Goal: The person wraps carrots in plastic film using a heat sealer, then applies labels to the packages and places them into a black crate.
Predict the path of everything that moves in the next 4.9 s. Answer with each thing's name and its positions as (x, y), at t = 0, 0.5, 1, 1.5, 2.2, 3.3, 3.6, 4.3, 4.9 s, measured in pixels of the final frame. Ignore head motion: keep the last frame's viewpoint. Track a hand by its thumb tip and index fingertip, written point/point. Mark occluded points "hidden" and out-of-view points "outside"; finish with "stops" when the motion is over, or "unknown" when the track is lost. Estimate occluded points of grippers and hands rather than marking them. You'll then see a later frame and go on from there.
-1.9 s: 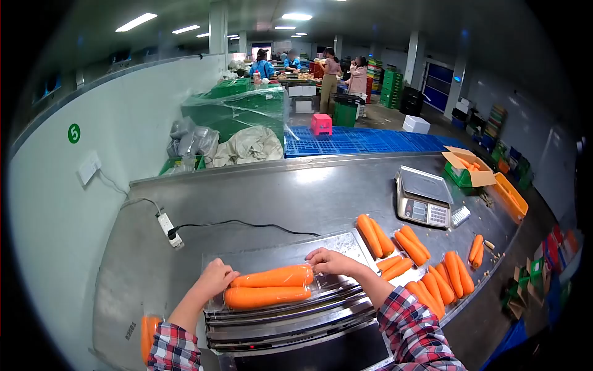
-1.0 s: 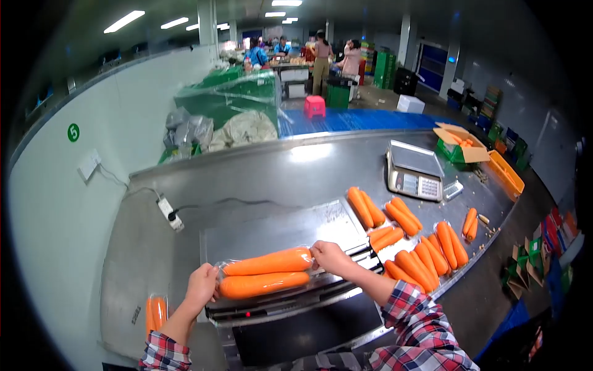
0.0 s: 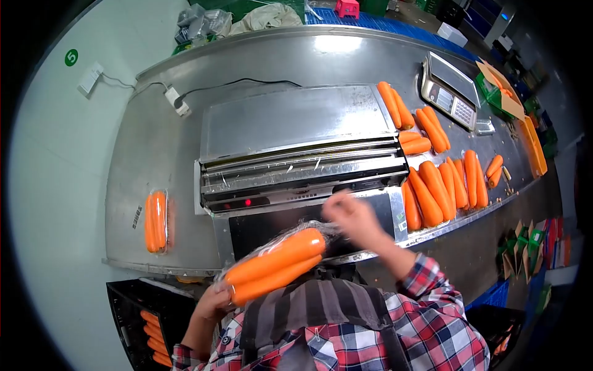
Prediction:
clear tray of two carrots: (275, 266) (302, 288) (301, 268) (163, 246) (248, 148) stops
clear tray of two carrots: (475, 178) (475, 178) (475, 178) (475, 178) (475, 178) (468, 171) (478, 167) (347, 96) (357, 100)
left hand: (230, 288)/(239, 291) (245, 260)/(247, 249) (217, 281)/(223, 266) (125, 261)/(134, 252) (101, 216)/(93, 216) (454, 142)/(456, 143) (456, 138)/(460, 140) (313, 104)/(312, 99) (337, 108)/(335, 98)
right hand: (329, 209)/(329, 206) (280, 289)/(271, 291) (308, 238)/(284, 248) (210, 231)/(203, 224) (343, 225)/(328, 221) (473, 199)/(472, 199) (490, 198)/(490, 197) (374, 99)/(373, 101) (382, 106)/(381, 105)

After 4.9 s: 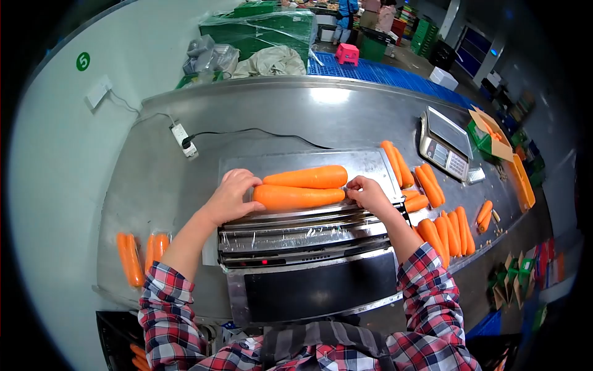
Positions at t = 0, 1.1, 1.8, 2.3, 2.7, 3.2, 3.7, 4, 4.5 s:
clear tray of two carrots: (301, 187) (298, 191) (298, 191) (298, 191) (298, 191) (298, 191) (298, 189) (301, 190) (312, 268)
left hand: (261, 206)/(259, 185) (248, 241)/(226, 238) (210, 221)/(210, 227) (231, 201)/(222, 196) (242, 215)/(243, 213) (204, 203)/(204, 204) (250, 179)/(248, 174) (249, 176)/(245, 174) (242, 264)/(245, 264)
right hand: (350, 192)/(348, 190) (356, 226)/(365, 227) (391, 214)/(388, 225) (366, 196)/(376, 188) (367, 207)/(367, 207) (395, 195)/(386, 197) (339, 172)/(339, 171) (345, 183)/(342, 186) (366, 244)/(366, 252)

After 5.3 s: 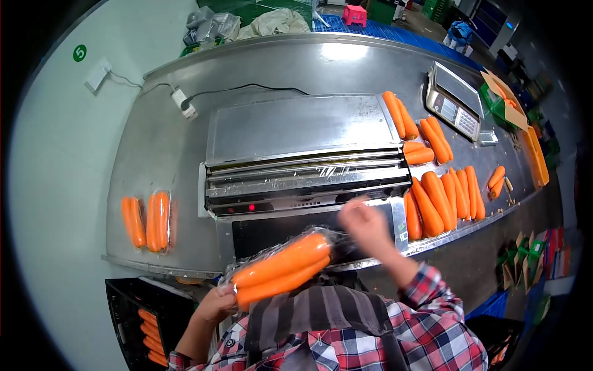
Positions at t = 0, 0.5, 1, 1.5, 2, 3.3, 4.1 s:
clear tray of two carrots: (281, 269) (280, 306) (214, 280) (110, 221) hidden hidden (116, 222)
clear tray of two carrots: (433, 202) (433, 202) (433, 202) (433, 202) (433, 202) (421, 208) (318, 126)
left hand: (236, 292)/(243, 290) (285, 299)/(296, 279) (179, 291)/(205, 280) (118, 206)/(123, 205) (134, 132)/(134, 124) (416, 170)/(413, 169) (262, 129)/(262, 121)
right hand: (342, 210)/(344, 209) (280, 291)/(268, 294) (253, 242)/(229, 254) (258, 264)/(246, 263) (444, 247)/(438, 249) (436, 240)/(431, 242) (370, 126)/(369, 130)

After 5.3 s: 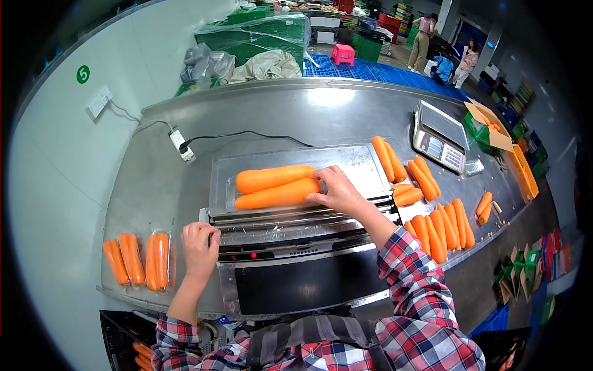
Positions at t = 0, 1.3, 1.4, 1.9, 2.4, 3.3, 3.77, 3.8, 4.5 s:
clear tray of two carrots: (277, 186) (279, 188) (279, 188) (279, 188) (277, 188) (296, 291) stops
left hand: (217, 235)/(214, 232) (187, 207)/(188, 203) (192, 189)/(192, 198) (197, 225)/(197, 232) (227, 203)/(227, 188) (246, 300)/(248, 282) (202, 211)/(202, 213) stops
right hand: (311, 198)/(314, 176) (359, 203)/(361, 213) (354, 191)/(354, 193) (366, 234)/(362, 236) (320, 188)/(319, 183) (345, 288)/(345, 283) (391, 197)/(391, 186) (391, 195)/(392, 187) (398, 191)/(397, 191)

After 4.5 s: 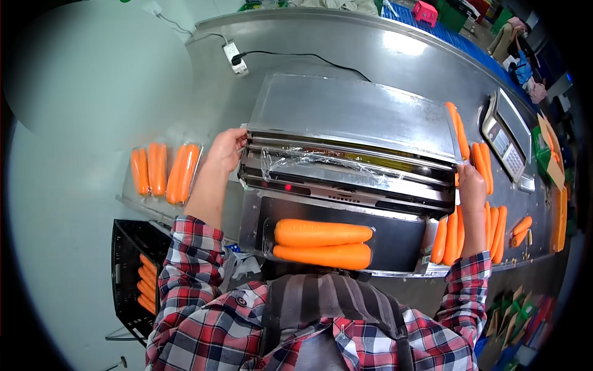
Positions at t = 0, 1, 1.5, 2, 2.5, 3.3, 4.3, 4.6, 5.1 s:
steel lid of the wrapping machine: (354, 114) (366, 53) stops
yellow roll of plastic film: hidden (343, 143) (343, 144) (340, 130) (342, 127) (349, 125) stops
piece of clear plastic film: hidden hidden hidden hidden hidden (365, 58) (353, 253) (328, 245) (295, 286)
left hand: (245, 127)/(247, 129) (265, 140)/(255, 135) (279, 143)/(265, 142) (280, 144)/(259, 137) (288, 129)/(282, 120) (292, 33)/(290, 37) (254, 248)/(254, 244) (261, 270)/(260, 268) (205, 297)/(205, 298)
right hand: (463, 171)/(461, 171) (489, 41)/(491, 49) (421, 175)/(423, 163) (413, 141)/(425, 147) (390, 141)/(393, 124) (424, 52)/(429, 56) (423, 291)/(422, 287) (387, 291)/(389, 291) (385, 294)/(382, 293)

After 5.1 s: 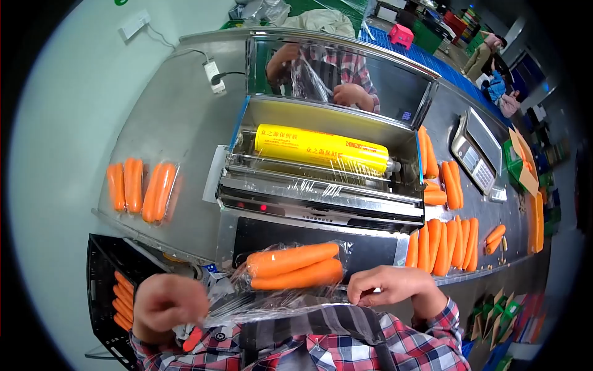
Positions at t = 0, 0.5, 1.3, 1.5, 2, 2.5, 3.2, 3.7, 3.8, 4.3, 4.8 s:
clear tray of two carrots: (295, 266) (295, 266) (295, 266) (295, 266) (283, 262) (305, 209) (327, 144) stops
steel lid of the wrapping machine: (341, 79) (341, 79) (341, 79) (326, 146) (327, 138) stops
piece of clear plastic film: (276, 299) (300, 298) hidden hidden hidden hidden hidden hidden hidden hidden hidden
left hand: (193, 310)/(192, 311) (160, 290)/(161, 291) (196, 340)/(198, 342) (187, 310)/(190, 310) (236, 283)/(236, 273) (237, 228)/(239, 212) (243, 163)/(232, 162) (246, 170)/(244, 182) (230, 153)/(227, 166) (284, 117)/(283, 113) (274, 122)/(272, 128)
right hand: (361, 304)/(358, 303) (386, 196)/(374, 177) (339, 110)/(330, 85) (310, 162)/(303, 141) (339, 245)/(338, 244) (369, 201)/(369, 203) (402, 196)/(408, 201) (392, 207)/(392, 214) (420, 202)/(416, 212) (371, 135)/(370, 135) (374, 148)/(371, 156)

